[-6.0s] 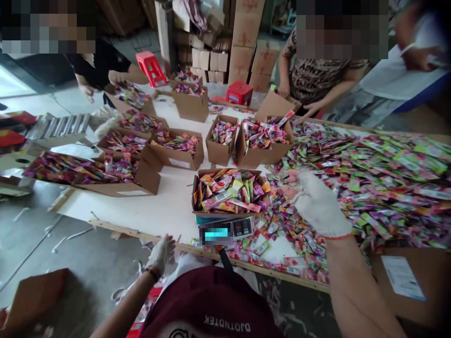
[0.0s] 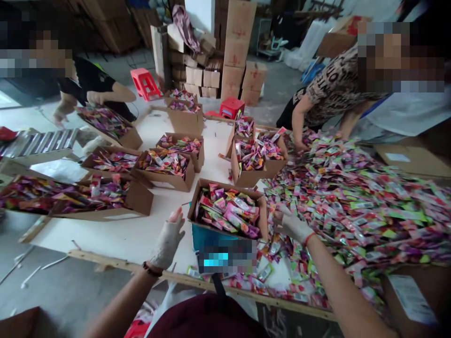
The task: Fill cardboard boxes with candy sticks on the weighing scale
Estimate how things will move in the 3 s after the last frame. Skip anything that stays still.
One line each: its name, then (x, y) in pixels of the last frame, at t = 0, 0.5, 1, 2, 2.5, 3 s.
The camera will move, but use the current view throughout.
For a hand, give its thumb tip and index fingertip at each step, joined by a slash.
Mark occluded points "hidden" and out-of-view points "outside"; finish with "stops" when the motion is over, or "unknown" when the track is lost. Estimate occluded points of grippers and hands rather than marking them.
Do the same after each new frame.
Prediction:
open cardboard box of candy sticks: (106, 197) (106, 197) (106, 197) (106, 197) (110, 190) (116, 182)
left hand: (176, 215)/(182, 208) (174, 268)/(179, 266) (186, 267)/(188, 261) (104, 212)/(108, 214) unknown

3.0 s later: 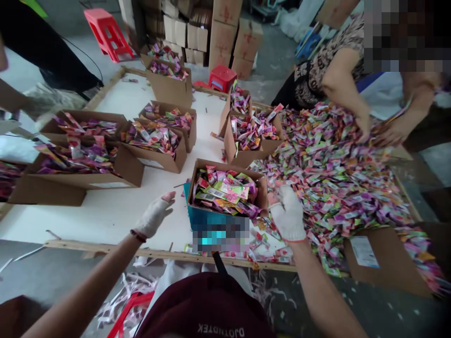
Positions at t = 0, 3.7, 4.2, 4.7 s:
cardboard box with white label: (382, 259) outside (369, 225) (222, 197)
left hand: (167, 189)/(173, 192) (380, 254)/(357, 248) unknown

